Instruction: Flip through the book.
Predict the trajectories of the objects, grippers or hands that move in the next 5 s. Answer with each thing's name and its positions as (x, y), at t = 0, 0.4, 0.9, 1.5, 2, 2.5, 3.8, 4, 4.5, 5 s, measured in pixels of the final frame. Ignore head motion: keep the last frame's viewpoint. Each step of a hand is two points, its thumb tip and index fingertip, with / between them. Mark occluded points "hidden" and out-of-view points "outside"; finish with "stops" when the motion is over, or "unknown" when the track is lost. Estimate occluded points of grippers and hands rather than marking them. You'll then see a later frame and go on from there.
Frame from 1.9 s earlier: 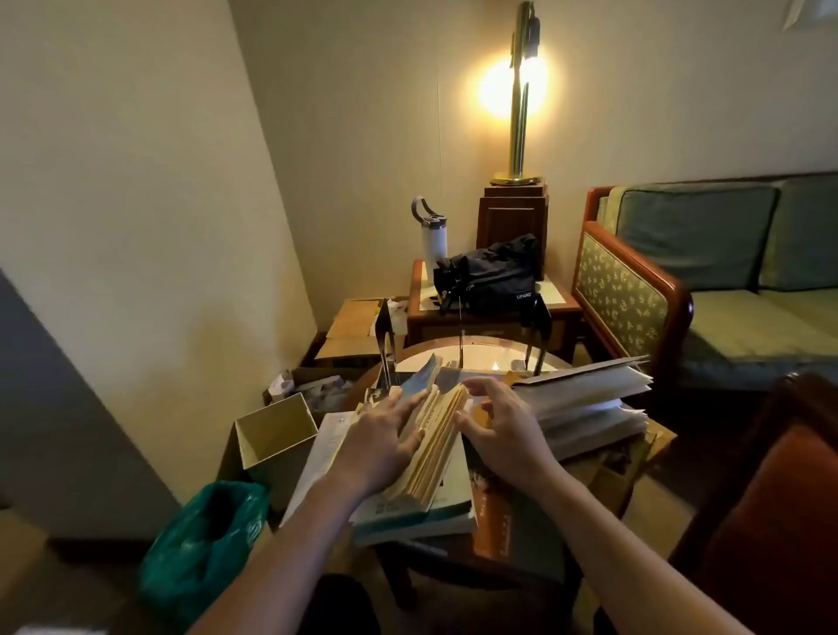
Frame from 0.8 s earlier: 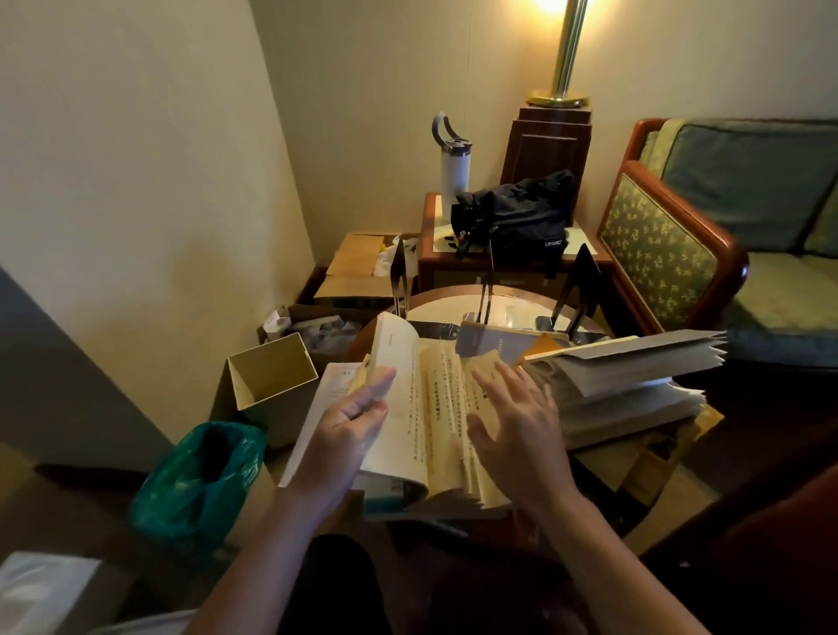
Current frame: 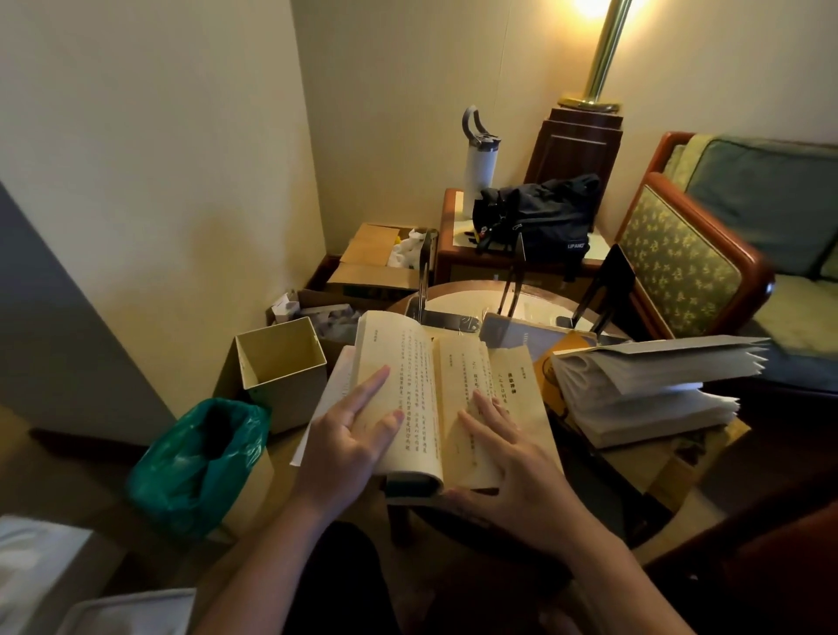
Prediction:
blue paperback book with yellowed pages: (443, 410) (446, 407) (449, 411) (447, 404) (436, 410) (439, 412) (457, 401) (453, 405) stops
left hand: (400, 411)/(390, 365) (407, 406)/(395, 362) (401, 403)/(393, 357) (400, 399)/(397, 338) (367, 414)/(375, 363) (415, 420)/(374, 363) (384, 371)/(379, 339) (394, 368)/(382, 332) (396, 416)/(398, 360) (394, 419)/(390, 364)
right hand: (447, 496)/(460, 403) (452, 481)/(464, 395) (458, 440)/(472, 371) (395, 451)/(409, 364) (420, 468)/(427, 386) (438, 494)/(451, 399) (403, 454)/(422, 367) (384, 467)/(398, 378) (405, 456)/(396, 390) (452, 480)/(466, 392)

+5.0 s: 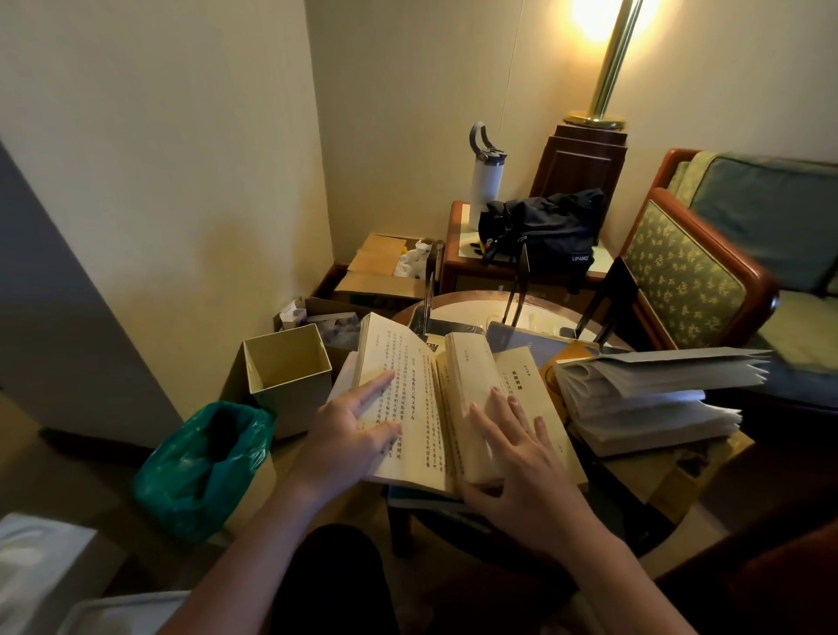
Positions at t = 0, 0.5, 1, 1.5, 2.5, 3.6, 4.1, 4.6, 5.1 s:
blue paperback book with yellowed pages: (454, 410) (456, 413) (455, 415) (454, 409) (459, 410) (459, 407) (460, 407) (470, 424) (478, 423)
left hand: (398, 421)/(394, 368) (398, 422)/(386, 361) (398, 422)/(386, 361) (401, 420)/(386, 354) (403, 420)/(390, 356) (391, 393)/(375, 359) (395, 404)/(368, 360) (396, 421)/(364, 370) (409, 411)/(374, 367)
right hand: (453, 483)/(469, 396) (462, 487)/(491, 401) (470, 462)/(494, 400) (480, 443)/(490, 379) (463, 444)/(503, 373) (401, 394)/(402, 353) (404, 408)/(392, 365) (396, 392)/(395, 355) (415, 394)/(411, 361)

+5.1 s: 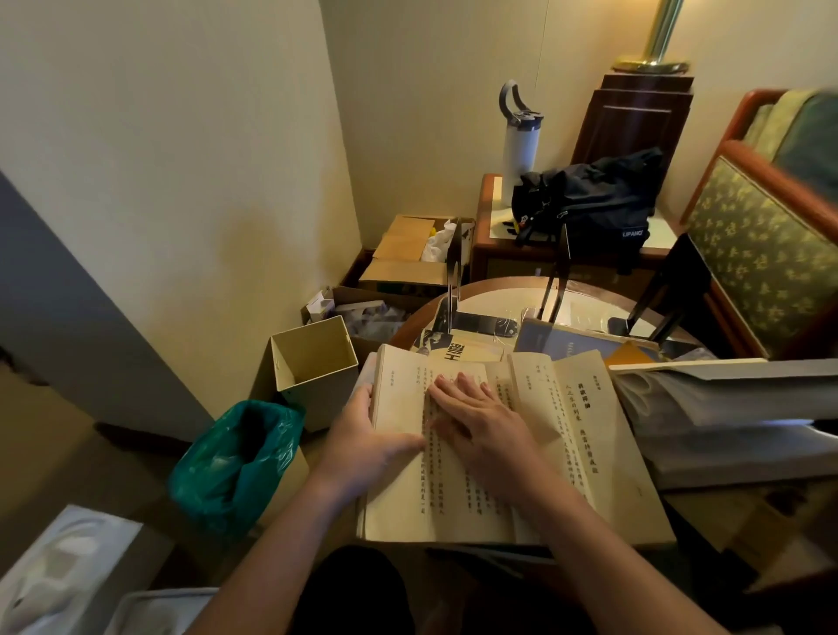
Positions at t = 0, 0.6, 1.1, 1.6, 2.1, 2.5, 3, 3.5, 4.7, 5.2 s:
blue paperback book with yellowed pages: (508, 448) (509, 449) (510, 449) (508, 448) (506, 452) (499, 454) (492, 454) (493, 452) (501, 448) (501, 451)
left hand: (427, 433)/(389, 379) (442, 410)/(406, 351) (437, 476)/(422, 419) (437, 421)/(424, 388) (435, 509)/(422, 439) (434, 506)/(417, 434) (432, 494)/(409, 416) (433, 492)/(407, 412) (429, 471)/(392, 392) (434, 415)/(407, 358)
right hand: (434, 413)/(430, 373) (459, 409)/(444, 367) (454, 407)/(443, 369) (452, 406)/(442, 375) (449, 421)/(440, 387) (545, 465)/(548, 370) (523, 462)/(538, 382) (566, 470)/(579, 391) (453, 463)/(447, 398) (459, 458)/(455, 408)

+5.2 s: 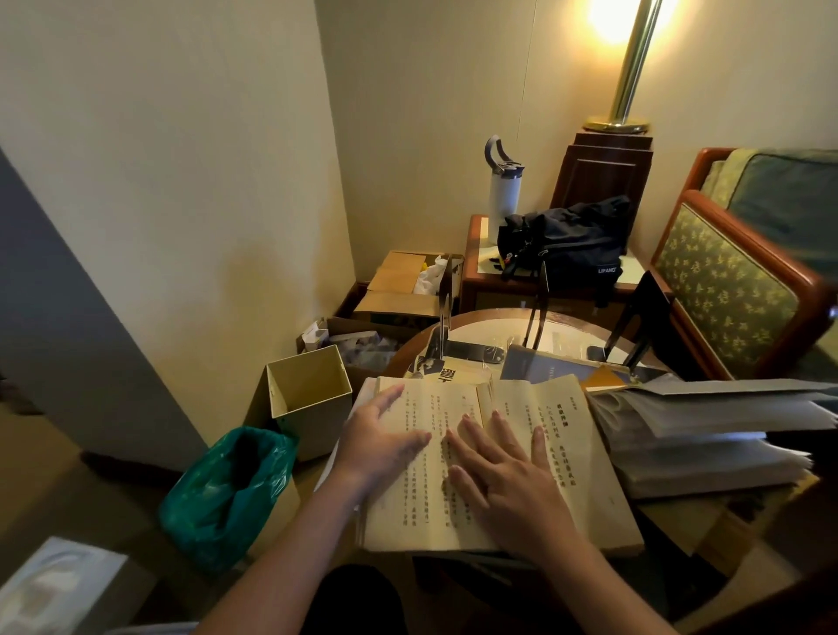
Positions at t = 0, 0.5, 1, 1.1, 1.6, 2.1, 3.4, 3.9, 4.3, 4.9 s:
left hand: (428, 431)/(404, 379) (430, 437)/(421, 429) (431, 509)/(425, 471) (431, 504)/(424, 459) (426, 499)/(411, 434) (413, 485)/(384, 407) (428, 405)/(429, 395) (430, 487)/(424, 468) (435, 453)/(428, 430) (422, 487)/(410, 436)
right hand: (452, 469)/(447, 424) (455, 466)/(449, 424) (453, 465)/(448, 422) (453, 464)/(449, 421) (498, 494)/(519, 404) (470, 452)/(493, 372) (449, 473)/(441, 431) (449, 473)/(443, 428) (451, 472)/(444, 429) (472, 470)/(476, 422)

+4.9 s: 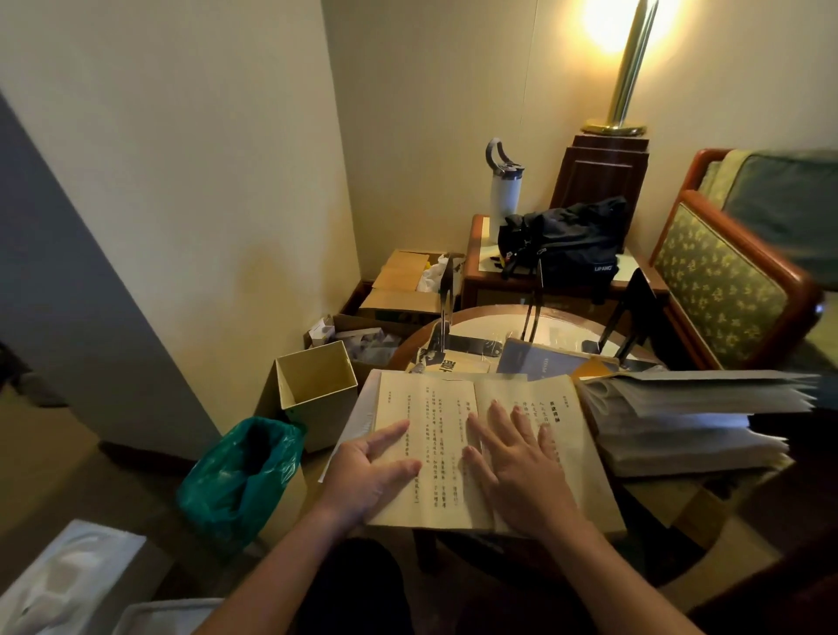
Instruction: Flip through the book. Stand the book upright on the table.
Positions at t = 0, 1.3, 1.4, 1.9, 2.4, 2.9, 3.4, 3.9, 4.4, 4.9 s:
blue paperback book with yellowed pages: (484, 450) (488, 445) (488, 444) (488, 446) (479, 456) (478, 465) (540, 457) (520, 444) (483, 440) (483, 439)
left hand: (422, 462)/(412, 417) (409, 452)/(379, 406) (411, 451)/(382, 403) (409, 454)/(382, 399) (396, 449)/(379, 387) (400, 432)/(394, 369) (507, 413)/(508, 392) (536, 469)/(524, 418) (484, 443)/(480, 400) (484, 418)/(478, 379)
right hand: (469, 448)/(473, 406) (414, 458)/(419, 413) (418, 440)/(421, 397) (427, 472)/(429, 428) (539, 478)/(542, 438) (570, 465)/(566, 412) (577, 424)/(571, 380) (552, 464)/(565, 396) (499, 455)/(497, 401) (495, 430)/(497, 392)

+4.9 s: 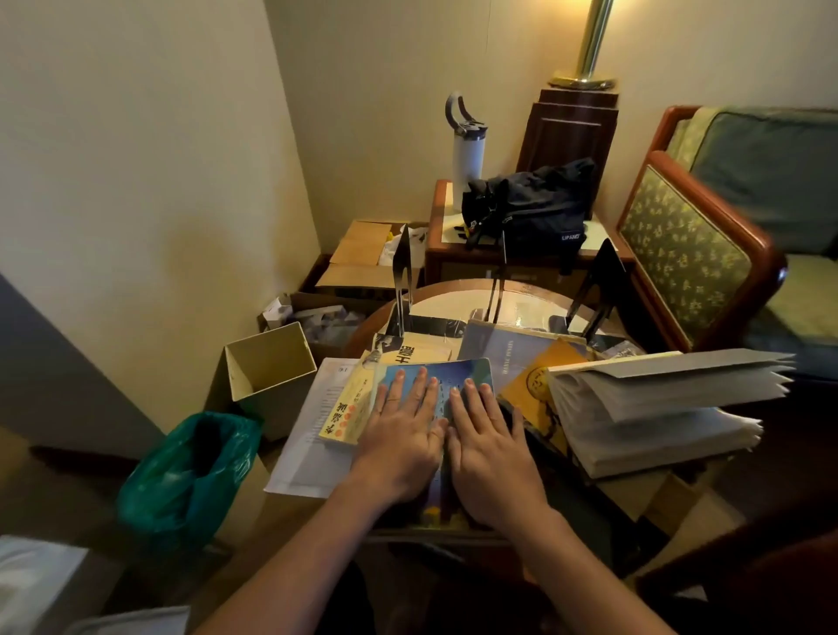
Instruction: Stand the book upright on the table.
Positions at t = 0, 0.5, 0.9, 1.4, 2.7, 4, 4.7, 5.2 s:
blue paperback book with yellowed pages: (441, 439) (436, 452) (437, 460) (437, 458) (464, 403) (468, 274) (420, 272) (406, 269)
left hand: (442, 414)/(436, 370) (439, 444)/(429, 395) (437, 457)/(428, 404) (429, 445)/(419, 402) (448, 385)/(413, 307) (395, 279)/(395, 255) (390, 259)/(392, 241) (394, 248)/(397, 233)
right hand: (453, 429)/(456, 385) (450, 445)/(456, 399) (441, 414)/(451, 373) (457, 449)/(479, 402) (483, 386)/(505, 330) (505, 246)/(511, 176) (421, 234)/(419, 205) (401, 235)/(400, 217)

